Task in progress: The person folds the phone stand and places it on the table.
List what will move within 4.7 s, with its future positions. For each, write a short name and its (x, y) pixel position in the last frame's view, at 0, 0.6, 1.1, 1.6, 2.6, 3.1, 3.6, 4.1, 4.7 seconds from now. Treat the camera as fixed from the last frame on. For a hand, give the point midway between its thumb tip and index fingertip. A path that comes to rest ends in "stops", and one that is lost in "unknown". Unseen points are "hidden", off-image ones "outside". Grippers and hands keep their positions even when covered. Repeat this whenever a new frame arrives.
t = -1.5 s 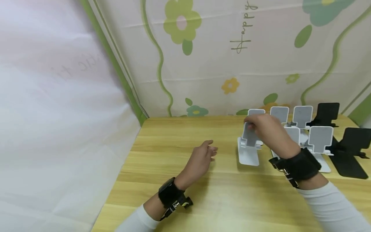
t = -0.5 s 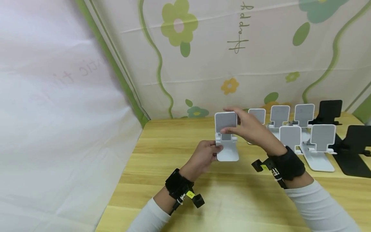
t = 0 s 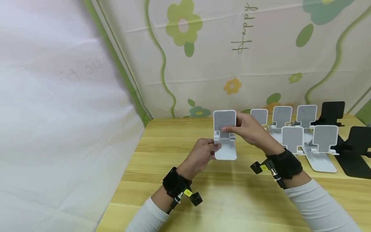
white folding phone stand: (225, 135) (226, 136) (224, 132) (220, 134) (210, 131) (215, 134) stops
left hand: (223, 144) (224, 144) (223, 140) (219, 137) (207, 131) (212, 133) (209, 131) (212, 133) (213, 132)
right hand: (223, 125) (225, 123) (223, 112) (221, 117) (218, 126) (220, 131) (220, 133) stops

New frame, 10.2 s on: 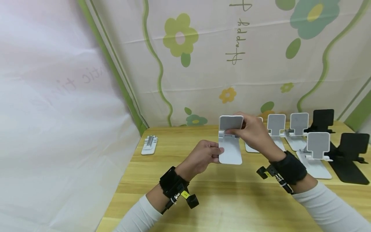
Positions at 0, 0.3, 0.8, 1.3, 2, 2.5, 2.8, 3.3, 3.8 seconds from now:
white folding phone stand: (230, 140) (229, 141) (218, 140) (213, 135) (216, 135) stops
left hand: (226, 151) (225, 152) (217, 141) (211, 137) (212, 137) (213, 139) (213, 135) (215, 139) (226, 144)
right hand: (228, 126) (227, 120) (220, 134) (214, 143) (223, 127) (223, 135) (224, 135) (224, 138) (222, 140)

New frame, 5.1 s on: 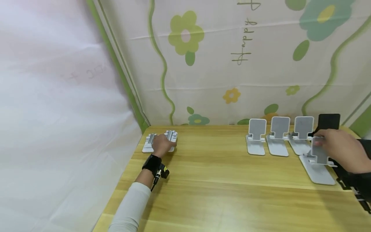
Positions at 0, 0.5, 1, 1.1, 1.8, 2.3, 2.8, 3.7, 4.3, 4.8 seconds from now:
white folding phone stand: (318, 160) (319, 160) (319, 161) (320, 161) (259, 147) (238, 150) (235, 140) (235, 143) (225, 143) (222, 139)
left hand: (172, 146) (169, 148) (169, 146) (169, 143) (229, 150) (230, 152) (230, 148) (230, 151) (222, 142) (217, 139)
right hand: (322, 141) (322, 141) (323, 141) (323, 142) (268, 130) (244, 133) (235, 129) (235, 123) (228, 141) (224, 147)

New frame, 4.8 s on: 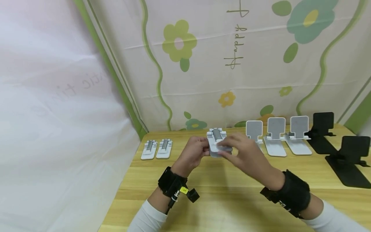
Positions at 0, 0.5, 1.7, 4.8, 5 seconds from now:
white folding phone stand: (219, 142) (220, 142) (223, 145) (182, 151) (179, 147)
left hand: (214, 142) (215, 140) (218, 144) (187, 141) (208, 142)
right hand: (220, 150) (227, 140) (228, 145) unknown

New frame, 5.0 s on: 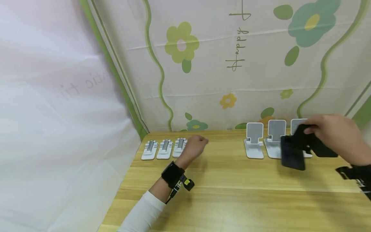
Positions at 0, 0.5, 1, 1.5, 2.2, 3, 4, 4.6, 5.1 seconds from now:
black folding phone stand: (299, 147) (246, 153) (238, 148) (236, 142) (237, 146) (233, 145) (223, 148) (217, 145) (214, 142)
left hand: (208, 143) (239, 161) (233, 159) (232, 154) (234, 158) (229, 158) (221, 150) (214, 147) (211, 146)
right hand: (309, 127) (252, 130) (242, 127) (236, 134) (236, 136) (232, 125) (224, 138) (220, 147) (218, 149)

